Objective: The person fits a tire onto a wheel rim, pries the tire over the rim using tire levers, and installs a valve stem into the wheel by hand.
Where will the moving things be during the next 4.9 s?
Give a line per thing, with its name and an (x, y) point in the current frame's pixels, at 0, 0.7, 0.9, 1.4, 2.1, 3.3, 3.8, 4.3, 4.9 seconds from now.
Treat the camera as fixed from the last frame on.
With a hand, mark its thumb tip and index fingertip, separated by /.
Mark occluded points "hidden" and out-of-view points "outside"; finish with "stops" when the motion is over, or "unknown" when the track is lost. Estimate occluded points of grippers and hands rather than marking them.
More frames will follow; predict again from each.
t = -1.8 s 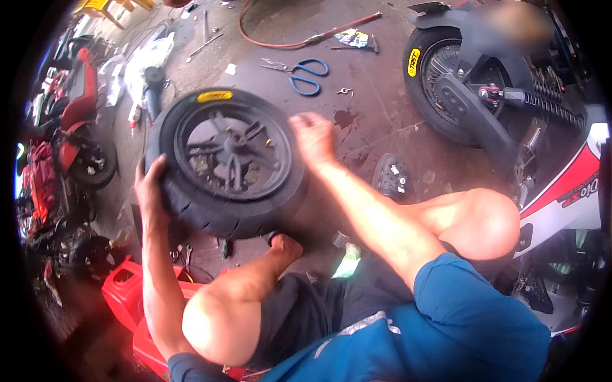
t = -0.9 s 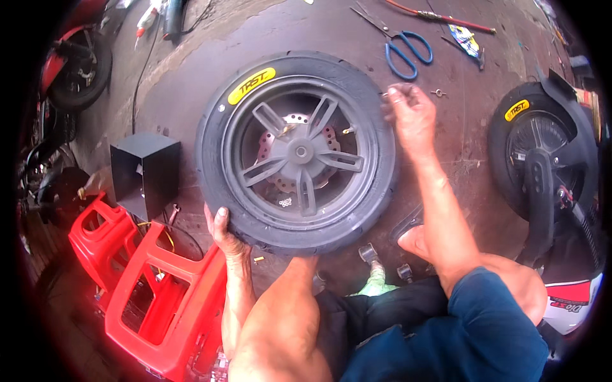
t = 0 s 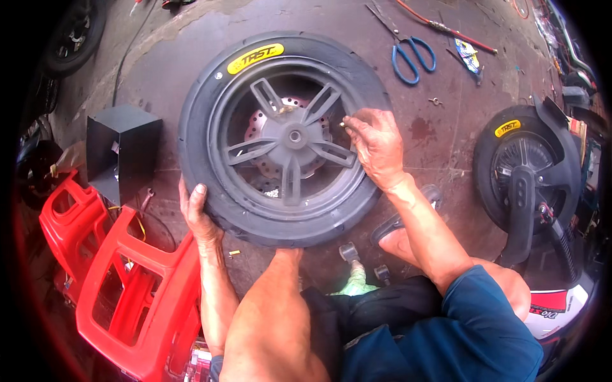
small brass valve part: (342, 124) (378, 99) (327, 113) (322, 124) (329, 119) hidden hidden hidden hidden
left hand: (195, 188)/(187, 165) (251, 143)/(243, 124) (326, 117)/(322, 107) (318, 114)/(314, 117) (322, 110)/(314, 110) (332, 129)/(326, 128) (334, 127)/(318, 121) (322, 118)/(316, 112) (304, 127)/(296, 117)
right hand: (355, 122)/(355, 110) (384, 104)/(389, 100) (334, 123)/(341, 111) (337, 129)/(335, 123) unknown

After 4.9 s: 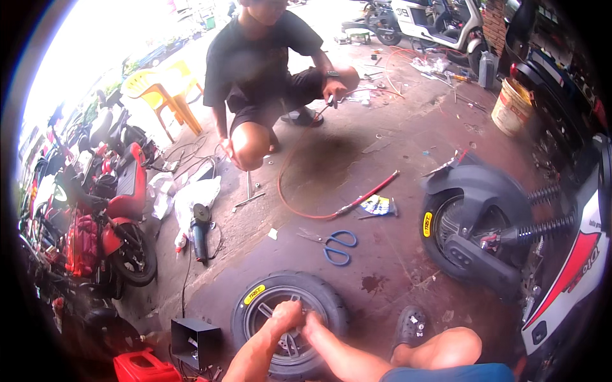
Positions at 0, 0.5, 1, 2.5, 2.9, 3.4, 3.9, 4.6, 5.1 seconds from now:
left hand: (301, 315)/(296, 311) (297, 310)/(296, 307) (302, 308)/(298, 306) (297, 308)/(295, 306) (300, 308)/(299, 307) (303, 309)/(302, 306) (299, 313)/(300, 309) (301, 306)/(296, 308) (286, 315)/(280, 316)
right hand: (306, 308)/(298, 306) (301, 311)/(294, 310) (302, 306)/(295, 306) (299, 309)/(292, 307) (302, 308)/(294, 307) (304, 308)/(297, 305) (301, 307)/(296, 304) (307, 306)/(302, 305) (290, 314)/(284, 312)

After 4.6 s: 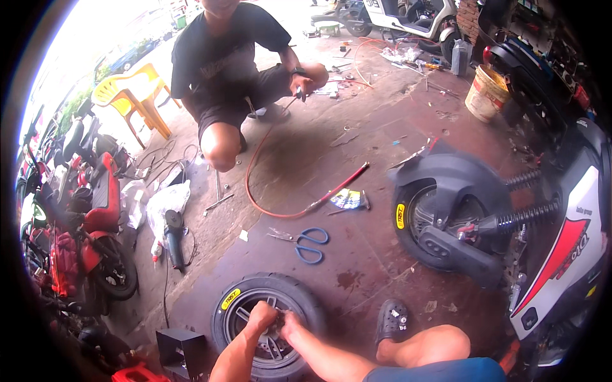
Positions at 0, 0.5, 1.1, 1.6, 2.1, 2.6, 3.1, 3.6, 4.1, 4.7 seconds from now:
left hand: (275, 309)/(271, 311) (262, 319)/(255, 320) (273, 316)/(270, 313) (273, 318)/(270, 313) (275, 314)/(272, 314) (260, 317)/(252, 306) (242, 365)/(232, 360) (241, 363)/(231, 358) (243, 361)/(232, 355) (243, 361)/(235, 354)
right hand: (282, 308)/(276, 306) (266, 316)/(260, 315) (277, 307)/(269, 303) (275, 307)/(266, 303) (277, 305)/(266, 308) (270, 295)/(262, 299) (292, 233)/(300, 229) (340, 280)/(344, 269) (334, 290)/(337, 278) (354, 276)/(360, 265)

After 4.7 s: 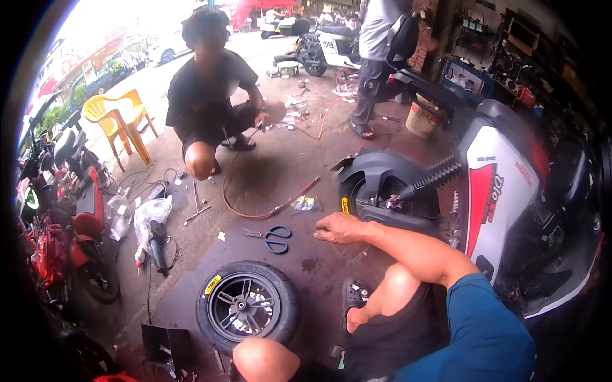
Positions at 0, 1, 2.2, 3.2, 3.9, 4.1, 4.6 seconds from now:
scooter wheel with black tire and yellow label: (246, 306) (237, 224) (234, 188) (271, 172) (311, 219) (323, 245) (394, 372)
left hand: (232, 343)/(223, 340) (237, 265)/(210, 237) (195, 189)/(193, 156) (269, 110)/(269, 98) (307, 165)/(299, 159) (318, 209)/(353, 182) outside/(426, 340)
right hand: (317, 233)/(322, 230) (409, 223)/(410, 231) outside unknown

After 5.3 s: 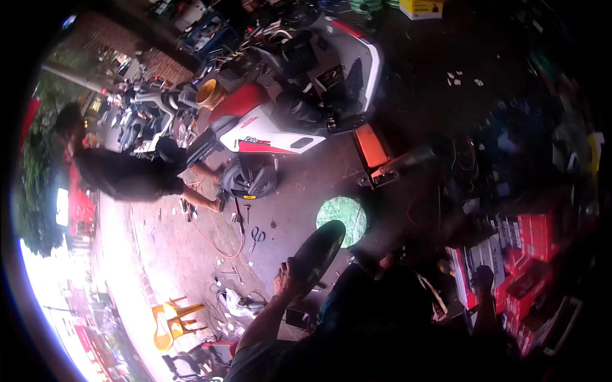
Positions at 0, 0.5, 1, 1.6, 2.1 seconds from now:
scooter wheel with black tire and yellow label: (316, 256) (324, 283) (333, 311) (326, 346) (389, 346)
left hand: (309, 279)/(291, 264) (328, 298)/(302, 294) (341, 311)/(321, 316) (366, 357)/(338, 376) (423, 344)/(408, 366)
right hand: (476, 268)/(474, 271) (480, 231)/(479, 233) (468, 186)/(468, 188) (364, 211)/(365, 211) (314, 305)/(315, 303)

